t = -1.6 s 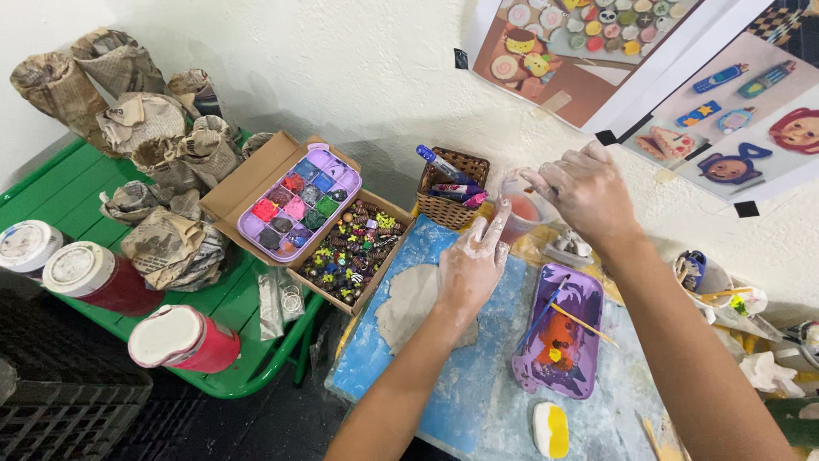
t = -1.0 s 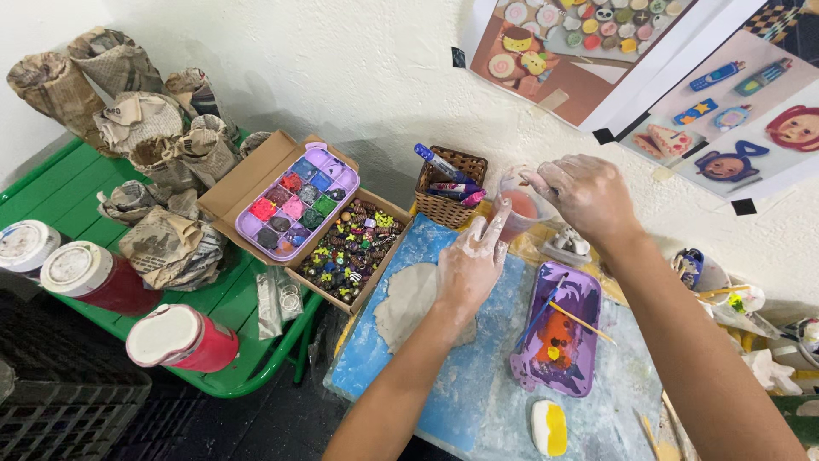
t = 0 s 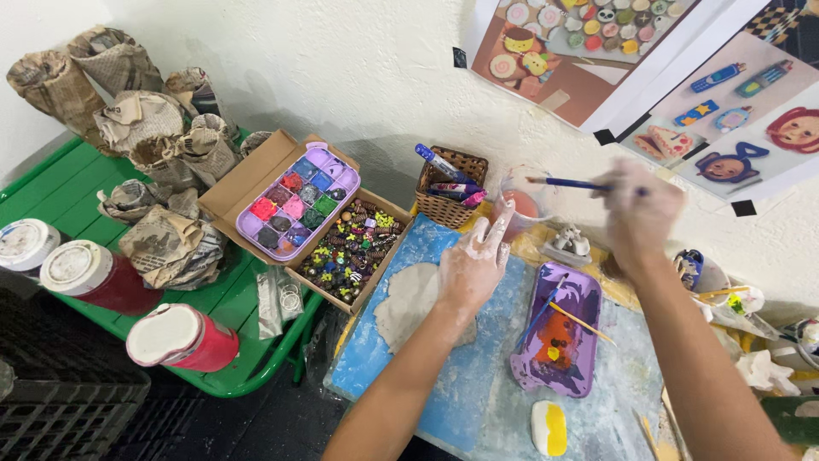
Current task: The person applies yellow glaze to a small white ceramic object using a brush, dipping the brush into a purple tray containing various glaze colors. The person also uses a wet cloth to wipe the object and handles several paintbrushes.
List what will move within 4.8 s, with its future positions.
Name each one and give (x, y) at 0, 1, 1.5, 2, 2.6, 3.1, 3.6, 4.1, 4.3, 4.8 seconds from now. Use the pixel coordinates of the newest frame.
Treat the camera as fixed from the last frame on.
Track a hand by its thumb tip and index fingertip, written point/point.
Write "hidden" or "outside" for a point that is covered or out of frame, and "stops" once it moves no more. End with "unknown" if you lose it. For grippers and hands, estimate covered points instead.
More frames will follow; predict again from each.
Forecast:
blue flat paintbrush: (586, 186) (668, 428) outside outside outside outside outside outside outside outside
crumpled white cloth: hidden (758, 361) (758, 361) (758, 361) (758, 361) outside outside outside outside outside
left hand: (505, 248)/(510, 202) outside outside outside outside outside outside outside outside outside
right hand: (612, 163)/(596, 183) outside outside outside (792, 410)/(804, 407) outside outside outside outside outside

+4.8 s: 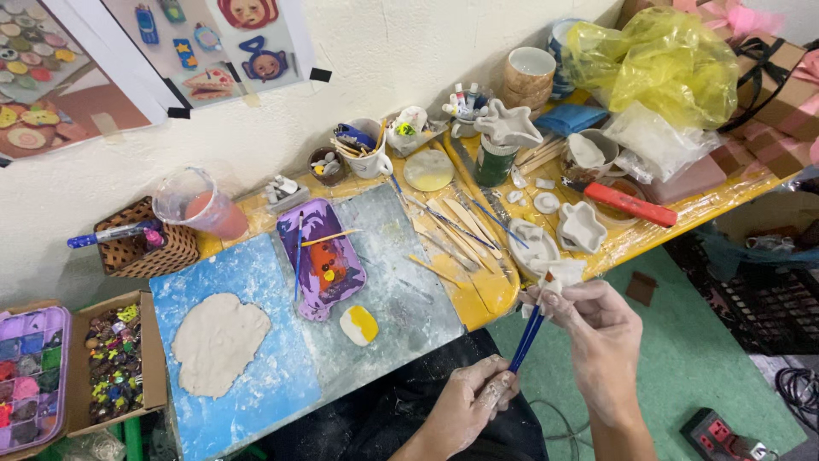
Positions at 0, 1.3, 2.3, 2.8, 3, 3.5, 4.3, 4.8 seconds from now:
blue flat paintbrush: (529, 339) (542, 344) (469, 293) (459, 299) (462, 300) (461, 301) (430, 281) (493, 288)
blue flat paintbrush: (523, 338) (537, 343) (464, 293) (454, 296) (458, 300) (456, 301) (419, 274) (432, 280)
crumpled white cloth: (553, 282) (658, 246) (500, 202) (480, 222) (509, 213) (474, 261) (461, 171) (461, 171)
left hand: (512, 379)/(518, 384) (517, 386)/(523, 394) (457, 341)/(466, 347) (444, 340)/(450, 341) (445, 343)/(450, 343) (449, 343)/(456, 341) (431, 327)/(445, 326) (444, 330)/(458, 328)
right hand: (556, 298)/(561, 298) (658, 261)/(663, 257) (500, 222)/(504, 221) (479, 238)/(478, 207) (512, 222)/(511, 183) (469, 267)/(459, 253) (460, 215)/(462, 195) (495, 282)/(491, 277)

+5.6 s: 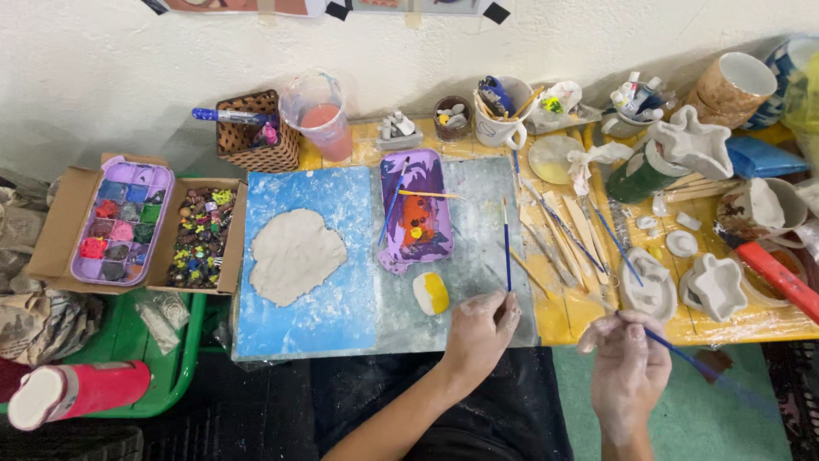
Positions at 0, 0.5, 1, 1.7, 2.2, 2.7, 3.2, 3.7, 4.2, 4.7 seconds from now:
blue flat paintbrush: (678, 352) (654, 343) (631, 350) (605, 342) (625, 351) (524, 326) (503, 270) (480, 238) (470, 236) (482, 336)
blue flat paintbrush: (507, 250) (488, 242) stops
left hand: (517, 299)/(507, 311) (510, 279)/(498, 292) (598, 343)/(614, 326) (566, 324)/(587, 321) (473, 329)/(475, 330) (429, 337)/(399, 296) (426, 327)/(403, 283) (422, 321)/(391, 315) (424, 323)/(392, 321) (425, 314)/(394, 314)
right hand: (634, 330)/(623, 319) (657, 333)/(625, 315) (623, 346)/(617, 340) (608, 345)/(603, 324) (633, 353)/(620, 341) (512, 314)/(516, 314) (483, 263)/(486, 263) (458, 236)/(464, 237) (451, 232)/(463, 234) (486, 329)/(494, 321)

